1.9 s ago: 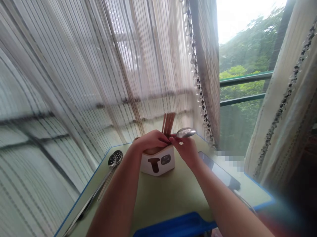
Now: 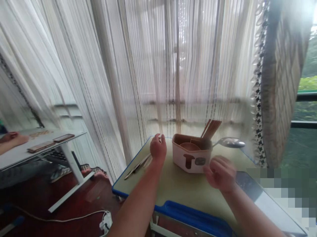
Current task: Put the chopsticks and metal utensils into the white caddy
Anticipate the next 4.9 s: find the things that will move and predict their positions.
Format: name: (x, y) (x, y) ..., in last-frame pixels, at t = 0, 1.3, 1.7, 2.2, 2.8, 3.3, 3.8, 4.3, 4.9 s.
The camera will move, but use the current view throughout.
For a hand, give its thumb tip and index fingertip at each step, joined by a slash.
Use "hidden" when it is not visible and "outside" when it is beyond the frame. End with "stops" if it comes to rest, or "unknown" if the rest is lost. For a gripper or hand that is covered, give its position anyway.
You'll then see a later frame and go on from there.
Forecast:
perforated steel skimmer ladle: (148, 159) (151, 151) (152, 151) (165, 138) (189, 152) (188, 149) (189, 151) (214, 148) (249, 150)
left hand: (164, 138)/(162, 137) (152, 153)/(151, 154) (151, 151)/(151, 152) (163, 144)/(164, 141) (183, 160)/(187, 154) (182, 159)/(183, 157) (182, 159)/(183, 156) (186, 159)/(190, 154) (208, 148)/(214, 145)
right hand: (205, 167)/(215, 176) (181, 177)/(185, 183) (180, 177)/(183, 181) (179, 170)/(178, 167) (189, 159)/(186, 158) (194, 155)/(199, 140) (190, 160)/(198, 144) (215, 155)/(231, 142) (262, 158)/(287, 145)

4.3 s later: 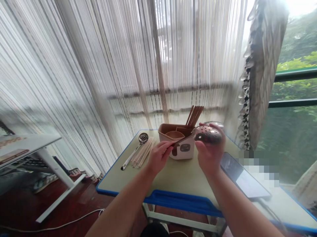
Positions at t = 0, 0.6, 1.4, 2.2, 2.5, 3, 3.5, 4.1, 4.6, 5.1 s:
perforated steel skimmer ladle: (197, 134) (230, 130) (219, 118) (208, 120) (208, 121) (205, 124) (206, 125) (207, 126) (204, 126) (204, 125)
left hand: (171, 149)/(174, 142) (190, 135)/(195, 130) (196, 130)/(200, 127) (194, 132)/(200, 129) (195, 133)/(199, 129) (196, 133)/(199, 129) (198, 133)/(200, 130) (198, 134)/(200, 131) (193, 136)/(200, 130) (195, 136)/(197, 126)
right hand: (196, 141)/(211, 125) (237, 137)/(261, 121) (225, 122)/(247, 108) (210, 126)/(227, 110) (210, 127)/(230, 111) (208, 128)/(225, 113) (206, 129)/(231, 113) (207, 129)/(222, 116) (202, 130)/(223, 116) (202, 129)/(224, 116)

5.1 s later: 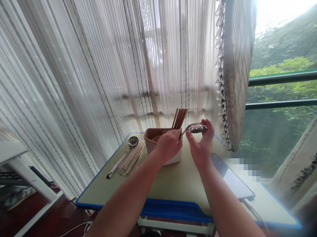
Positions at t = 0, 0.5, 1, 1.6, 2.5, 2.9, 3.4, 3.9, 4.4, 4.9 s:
perforated steel skimmer ladle: (123, 157) (123, 157) (120, 153) (120, 152) (154, 153) (158, 154) (160, 156) (161, 157) (163, 158) (163, 154)
left hand: (182, 139)/(184, 129) (127, 150)/(123, 144) (120, 161)/(118, 160) (119, 161)/(119, 160) (137, 163)/(138, 160) (144, 164)/(145, 160) (148, 165)/(150, 158) (151, 166)/(153, 160) (150, 167)/(151, 163) (148, 164)/(149, 161)
right hand: (188, 133)/(208, 120) (156, 166)/(151, 160) (152, 170)/(151, 168) (151, 170)/(149, 162) (154, 159)/(152, 151) (160, 154)/(156, 152) (159, 157)/(155, 157) (159, 159)/(154, 157) (159, 160)/(155, 158) (160, 159)/(156, 156)

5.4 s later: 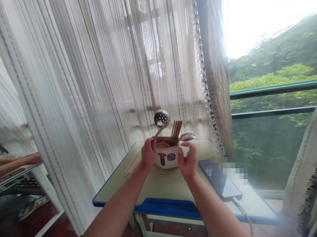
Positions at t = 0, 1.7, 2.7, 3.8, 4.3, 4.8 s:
perforated steel skimmer ladle: (158, 130) (175, 125) (184, 129) (184, 136) stops
left hand: (155, 141)/(155, 141) (175, 126)/(175, 135) (176, 135)/(174, 139) (185, 135)/(186, 135) (180, 131)/(186, 135) (181, 132)/(183, 138)
right hand: (181, 149)/(183, 145) (188, 142)/(195, 135) (192, 139)/(192, 137) (193, 141)/(193, 134) (190, 143)/(193, 136) (191, 143)/(193, 136)

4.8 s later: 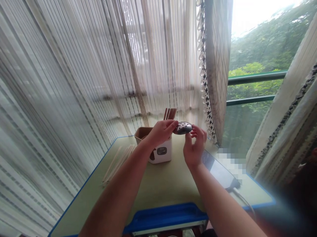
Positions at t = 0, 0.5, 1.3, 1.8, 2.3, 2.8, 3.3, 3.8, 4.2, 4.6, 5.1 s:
pair of pale wooden chopsticks: hidden hidden hidden (108, 195) (108, 195) (108, 195) (112, 197) (111, 201) (140, 161) (141, 164) (150, 154)
left hand: (179, 121)/(179, 129) (150, 121)/(146, 119) (130, 136)/(135, 143) (113, 152)/(112, 154) (98, 162)/(102, 159) (107, 160)/(110, 161) (108, 159)/(113, 163) (127, 164)/(129, 160) (141, 166)/(139, 164) (143, 170)/(139, 168) (141, 166)/(140, 163)
right hand: (189, 135)/(192, 126) (176, 141)/(175, 135) (173, 145)/(170, 138) (156, 165)/(152, 156) (136, 203)/(123, 200) (139, 198)/(131, 199) (137, 203)/(136, 210) (143, 184)/(141, 186) (150, 155)/(152, 148) (152, 155)/(153, 149) (161, 147)/(164, 138)

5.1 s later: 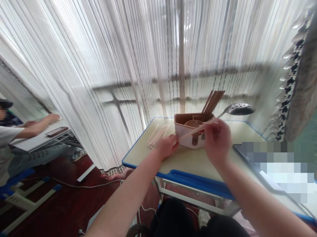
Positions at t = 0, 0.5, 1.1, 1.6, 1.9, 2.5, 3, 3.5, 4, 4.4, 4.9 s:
pair of pale wooden chopsticks: (197, 130) (202, 130) (202, 127) (202, 127) (201, 127) (237, 122) (200, 119) (189, 120) (183, 120) stops
left hand: (178, 142)/(177, 140) (176, 144)/(173, 143) (177, 142)/(173, 144) (177, 142)/(174, 143) (176, 142)/(173, 143) (174, 139)/(173, 137) (194, 118)/(193, 111) (188, 123)/(188, 120) (184, 118)/(182, 119) (184, 119)/(181, 120) (165, 130)/(166, 130)
right hand: (206, 127)/(212, 120) (221, 122)/(233, 114) (208, 124)/(212, 116) (207, 124)/(210, 118) (205, 125)/(208, 119) (223, 127)/(225, 122) (201, 128)/(197, 125) (196, 132)/(193, 125) (194, 133)/(191, 125) (195, 132)/(192, 125) (183, 151)/(180, 151)

